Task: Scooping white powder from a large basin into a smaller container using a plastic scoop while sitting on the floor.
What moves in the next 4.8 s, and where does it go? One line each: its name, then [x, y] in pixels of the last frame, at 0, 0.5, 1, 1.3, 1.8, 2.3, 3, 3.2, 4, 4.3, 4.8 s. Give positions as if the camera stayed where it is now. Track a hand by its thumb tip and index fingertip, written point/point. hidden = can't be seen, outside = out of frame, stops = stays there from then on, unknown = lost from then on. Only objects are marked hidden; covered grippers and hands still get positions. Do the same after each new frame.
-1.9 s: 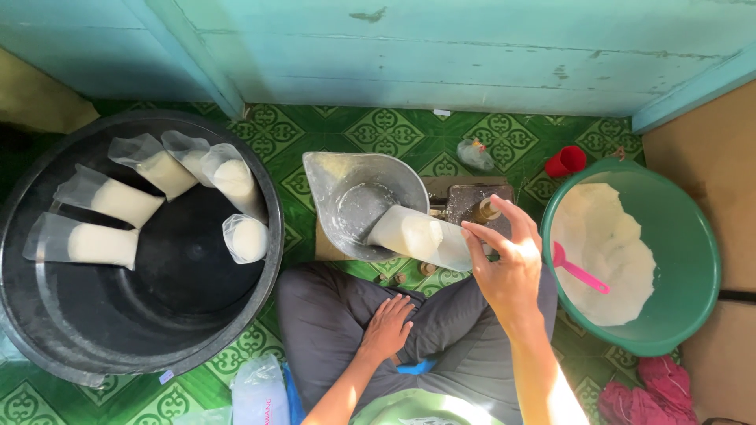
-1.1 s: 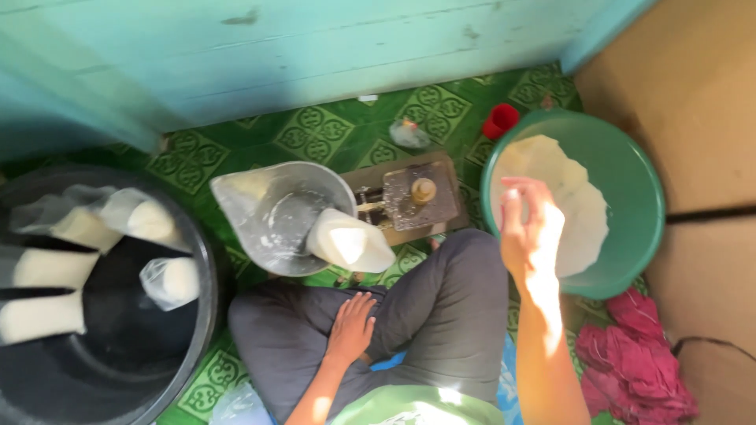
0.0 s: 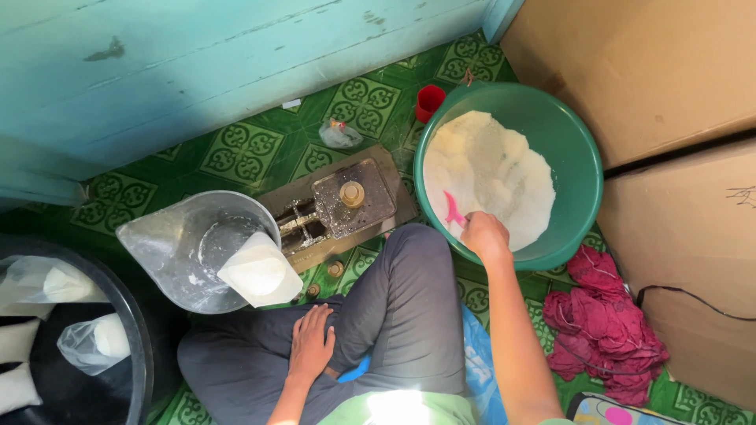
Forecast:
pink plastic scoop: [457, 216] [457, 208] [458, 200] [464, 205] [473, 206] [455, 205] [333, 319] [333, 322] [308, 333] [281, 335] [251, 335]
clear plastic bag of white powder: [259, 270] [259, 270] [259, 270] [259, 270] [259, 270] [259, 270] [259, 270] [259, 270] [259, 270] [251, 273] [242, 277]
left hand: [330, 331]/[329, 310] [332, 332]/[330, 311] [332, 331]/[331, 311] [331, 330]/[330, 310] [331, 331]/[330, 311] [333, 334]/[330, 312] [331, 338]/[329, 321] [316, 347]/[319, 337] [245, 314]/[211, 305] [244, 322]/[210, 309] [243, 323]/[212, 311]
right hand: [471, 231]/[469, 228] [460, 226]/[467, 227] [470, 220]/[468, 211] [478, 229]/[476, 220] [485, 234]/[478, 229] [476, 233]/[484, 217] [390, 334]/[381, 303] [389, 336]/[382, 307] [362, 341]/[358, 311] [336, 337]/[334, 309] [311, 334]/[308, 304]

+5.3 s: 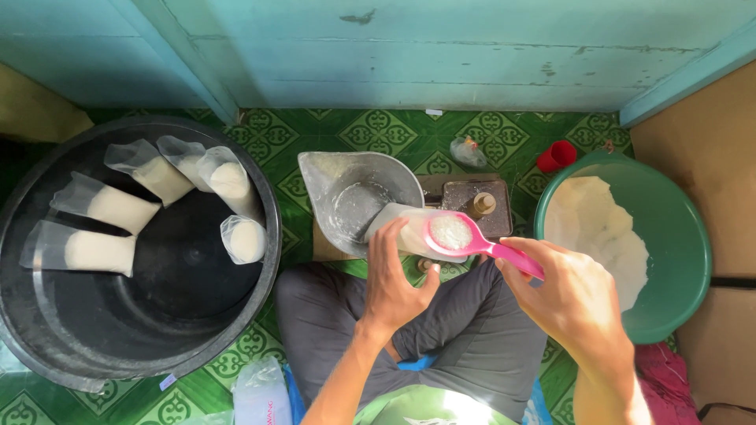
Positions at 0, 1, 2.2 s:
pink plastic scoop: [484, 247] [468, 244] [536, 254]
left hand: [434, 267]/[408, 219] [439, 260]/[415, 208] [428, 279]/[393, 235]
right hand: [508, 268]/[510, 247] [493, 257]/[486, 245] [567, 284]/[571, 256]

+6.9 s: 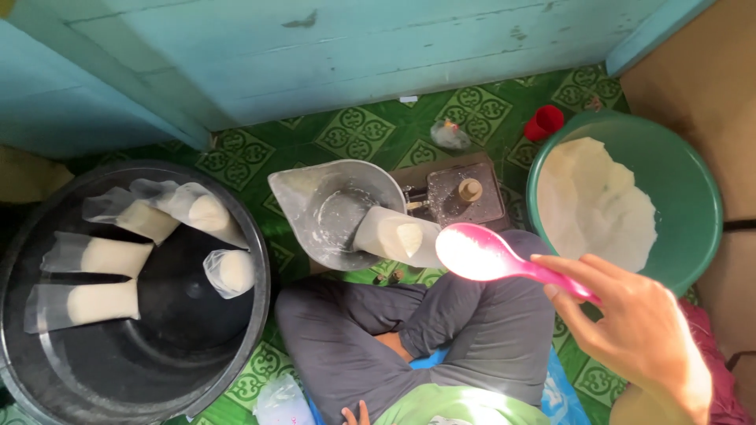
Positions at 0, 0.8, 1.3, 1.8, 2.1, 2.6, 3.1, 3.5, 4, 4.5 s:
pink plastic scoop: [516, 267] [475, 269] [466, 261] [452, 256] [443, 255] [419, 254] [428, 255] [450, 255] [601, 231] [608, 238]
right hand: [554, 291]/[534, 262] [511, 286]/[503, 267] [504, 284]/[499, 254] [487, 276]/[481, 242] [475, 277]/[470, 246] [456, 264]/[455, 244] [461, 261]/[466, 248] [486, 263]/[488, 247] [624, 268]/[623, 243] [611, 253]/[610, 246]

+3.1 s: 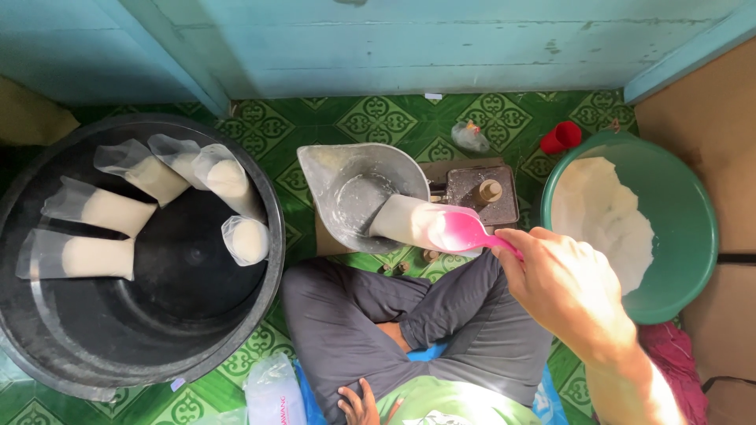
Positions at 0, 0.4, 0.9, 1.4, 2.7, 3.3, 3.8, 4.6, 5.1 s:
pink plastic scoop: [482, 238] [500, 241] [630, 239] [610, 257] [592, 255] stops
clear plastic bag of white powder: [411, 222] [411, 222] [411, 222] [411, 222] [411, 222] [426, 224] stops
right hand: [501, 252]/[505, 241] [525, 256]/[526, 243] [652, 276]/[650, 253] [616, 270]/[615, 264] [484, 228]/[490, 211] [485, 224]/[485, 222] [455, 231]/[456, 230] [469, 214]/[478, 205] [479, 212]/[478, 209]

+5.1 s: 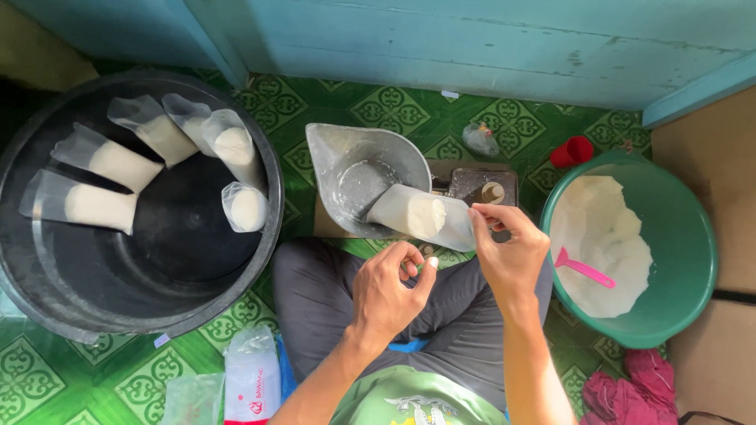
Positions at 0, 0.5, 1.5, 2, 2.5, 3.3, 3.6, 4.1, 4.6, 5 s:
clear plastic bag of white powder: [422, 216] [414, 214] [418, 210] [419, 212] [417, 211] [379, 209] [365, 229] [386, 255] [383, 269] [382, 272]
left hand: [433, 265]/[420, 269] [427, 262]/[415, 268] [441, 233]/[424, 258] [430, 236]/[419, 259] [426, 236]/[414, 258] [353, 216]/[346, 244] [403, 286]/[329, 194] [407, 275]/[373, 223] [405, 279]/[373, 234] [405, 279]/[375, 235]
right hand: [474, 212]/[474, 209] [449, 225]/[453, 228] [455, 213]/[487, 229] [465, 205]/[490, 226] [463, 198]/[487, 222] [402, 178]/[440, 201] [401, 193]/[445, 226] [439, 239]/[474, 246] [412, 274]/[413, 260] [389, 293]/[428, 279]

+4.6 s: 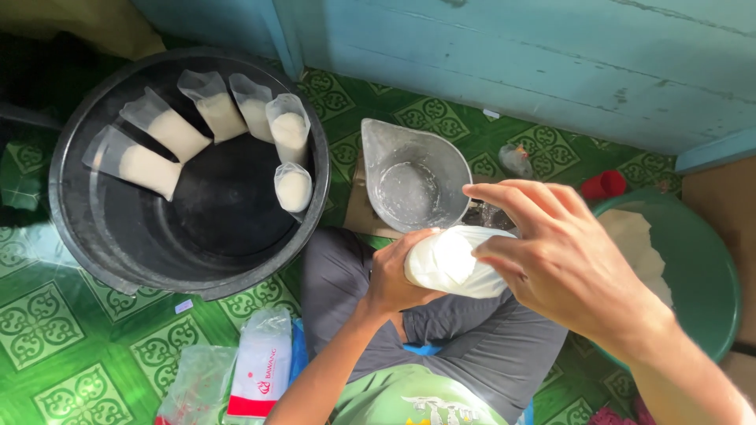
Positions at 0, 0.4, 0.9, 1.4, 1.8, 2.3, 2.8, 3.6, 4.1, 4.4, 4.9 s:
clear plastic bag of white powder: [452, 261] [455, 262] [455, 272] [458, 268] [466, 244] [466, 206] [453, 197] [445, 207] [451, 214] [453, 216] [455, 221]
left hand: [453, 280]/[434, 232] [455, 280]/[438, 233] [453, 283]/[441, 238] [452, 281]/[442, 235] [466, 262]/[448, 212] [474, 264]/[433, 183] [443, 210]/[437, 210] [451, 224]/[443, 225] [461, 230]/[455, 233] [468, 238]/[461, 240] [472, 249]/[458, 225]
right hand: [484, 268]/[485, 255] [463, 281]/[500, 274] [466, 247]/[458, 235] [498, 271]/[470, 227] [530, 221]/[517, 213] [506, 173]/[494, 161] [488, 168]/[477, 166] [482, 186]/[475, 184] [487, 197]/[484, 195] [488, 201]/[486, 199] [487, 211]/[484, 200]

